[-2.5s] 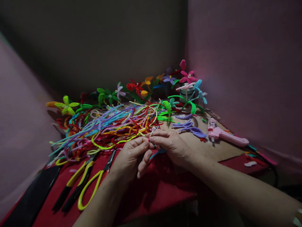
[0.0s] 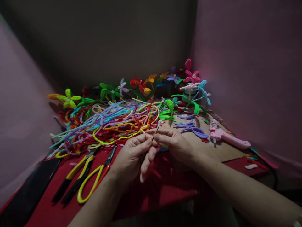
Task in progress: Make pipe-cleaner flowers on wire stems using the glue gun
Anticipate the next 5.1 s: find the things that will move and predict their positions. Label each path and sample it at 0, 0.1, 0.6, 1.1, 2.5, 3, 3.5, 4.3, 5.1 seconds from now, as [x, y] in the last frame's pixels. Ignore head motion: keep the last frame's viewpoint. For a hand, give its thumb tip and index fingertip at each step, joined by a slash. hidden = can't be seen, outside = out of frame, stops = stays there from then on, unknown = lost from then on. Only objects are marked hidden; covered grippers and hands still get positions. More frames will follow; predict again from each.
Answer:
wire stem with white bead tip: [154, 135] [155, 136] [155, 134] [155, 133] [157, 159] [157, 157] [161, 146] [164, 146] [164, 147]
yellow and white tape roll: hidden hidden [159, 141] hidden [176, 150] stops
scissors with red and yellow handles: [99, 174] [99, 174] [99, 174] [99, 174] [105, 173] hidden hidden [151, 178] hidden
left hand: [152, 140]/[156, 145] [153, 140]/[158, 146] [154, 140]/[156, 146] [155, 139]/[153, 145] [105, 173]/[102, 176] unknown
right hand: [154, 138]/[150, 139] [155, 137]/[152, 139] [156, 135]/[153, 139] [155, 133]/[152, 137] [166, 141]/[168, 151] [169, 134]/[167, 144] [170, 134]/[165, 144] [168, 136]/[166, 147] [169, 142]/[168, 148]

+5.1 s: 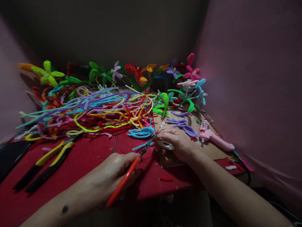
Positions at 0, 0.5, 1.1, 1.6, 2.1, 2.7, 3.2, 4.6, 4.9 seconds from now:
wire stem with white bead tip: [152, 141] [143, 149] [140, 152] [160, 134] [159, 137] [159, 137] [153, 141] [162, 146] [145, 111]
yellow and white tape roll: [165, 144] [167, 142] [161, 146] [161, 149] [163, 152] hidden hidden hidden [181, 150]
right hand: [158, 137]/[156, 143] [161, 135]/[155, 140] [158, 138]/[151, 143] [160, 137]/[156, 154] [162, 143]/[150, 150] [179, 178]/[167, 174] [169, 152]/[169, 146] [157, 145]/[156, 152] [162, 104]/[155, 111]

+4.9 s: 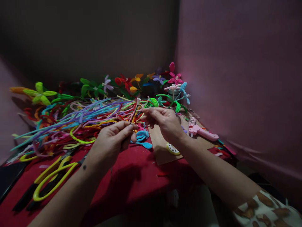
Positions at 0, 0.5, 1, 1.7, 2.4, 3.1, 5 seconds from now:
wire stem with white bead tip: [134, 115] [126, 114] [130, 116] [128, 116] [128, 116] [128, 122] [95, 116]
purple pipe-cleaner petal: [176, 128] [176, 128] [176, 128] [163, 124] [156, 116] [135, 123] [96, 109]
pink glue gun: [201, 131] [201, 131] [201, 131] [201, 131] [201, 131] [201, 131] [142, 115]
left hand: [136, 127]/[136, 131] [131, 124]/[130, 125] [133, 127]/[133, 128] [134, 128]/[132, 129] [133, 127]/[133, 128] [140, 134]/[137, 139] [114, 119]/[114, 121]
right hand: [148, 108]/[143, 114] [166, 102]/[163, 102] [171, 117]/[167, 115] [166, 118]/[160, 117] [162, 112]/[158, 114] [154, 117]/[148, 109] [143, 126]/[140, 114]

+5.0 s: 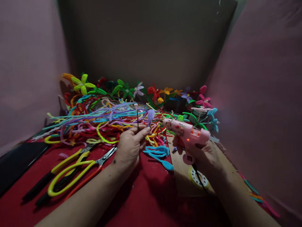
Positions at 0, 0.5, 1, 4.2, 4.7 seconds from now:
wire stem with white bead tip: [138, 120] [141, 124] [142, 124] stops
purple pipe-cleaner petal: [151, 117] [153, 120] [155, 122] stops
pink glue gun: [188, 134] [181, 140] [181, 140] [181, 146] [183, 144]
left hand: [151, 128]/[148, 129] [154, 130]/[150, 131] [154, 131]/[151, 133] stops
right hand: [185, 146]/[177, 130] [177, 153]/[172, 150] [177, 152]/[170, 142] [175, 156]/[170, 138] [176, 155]/[172, 137]

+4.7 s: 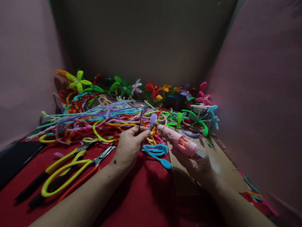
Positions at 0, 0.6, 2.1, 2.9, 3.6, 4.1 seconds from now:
wire stem with white bead tip: [140, 122] [142, 122] [147, 122] [158, 130] [164, 137] [167, 140]
purple pipe-cleaner petal: [153, 120] [154, 122] [158, 122] [174, 134] [177, 140] [176, 144]
pink glue gun: [180, 142] [184, 140] [228, 163] [237, 169] stops
left hand: [152, 130]/[150, 132] [153, 132]/[152, 134] [158, 133]/[153, 134] [168, 142]/[166, 148] [167, 141]/[169, 149] [172, 145]/[171, 157]
right hand: [174, 153]/[169, 135] [177, 153]/[173, 136] [230, 170]/[227, 165] [177, 143]/[173, 134] [183, 138]/[182, 135] [180, 146]/[182, 141]

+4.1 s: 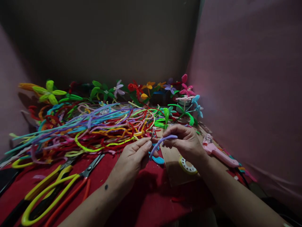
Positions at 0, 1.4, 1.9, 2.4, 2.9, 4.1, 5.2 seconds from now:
wire stem with white bead tip: [151, 139] [158, 142] [159, 141] [160, 142] [160, 143] [143, 160] [154, 158]
purple pipe-cleaner petal: [160, 141] [164, 141] [165, 142] [166, 145] [167, 145] [136, 130] [138, 128]
left hand: [156, 143]/[157, 155] [159, 148]/[166, 152] [158, 151]/[161, 151] [157, 151]/[160, 151] [156, 151]/[158, 155] [140, 136]/[145, 159] [149, 141]/[153, 138]
right hand: [164, 142]/[165, 137] [165, 143]/[166, 141] [164, 145]/[165, 144] [164, 149]/[166, 147] [165, 149]/[165, 147] [161, 154]/[160, 144] [148, 150]/[149, 159]

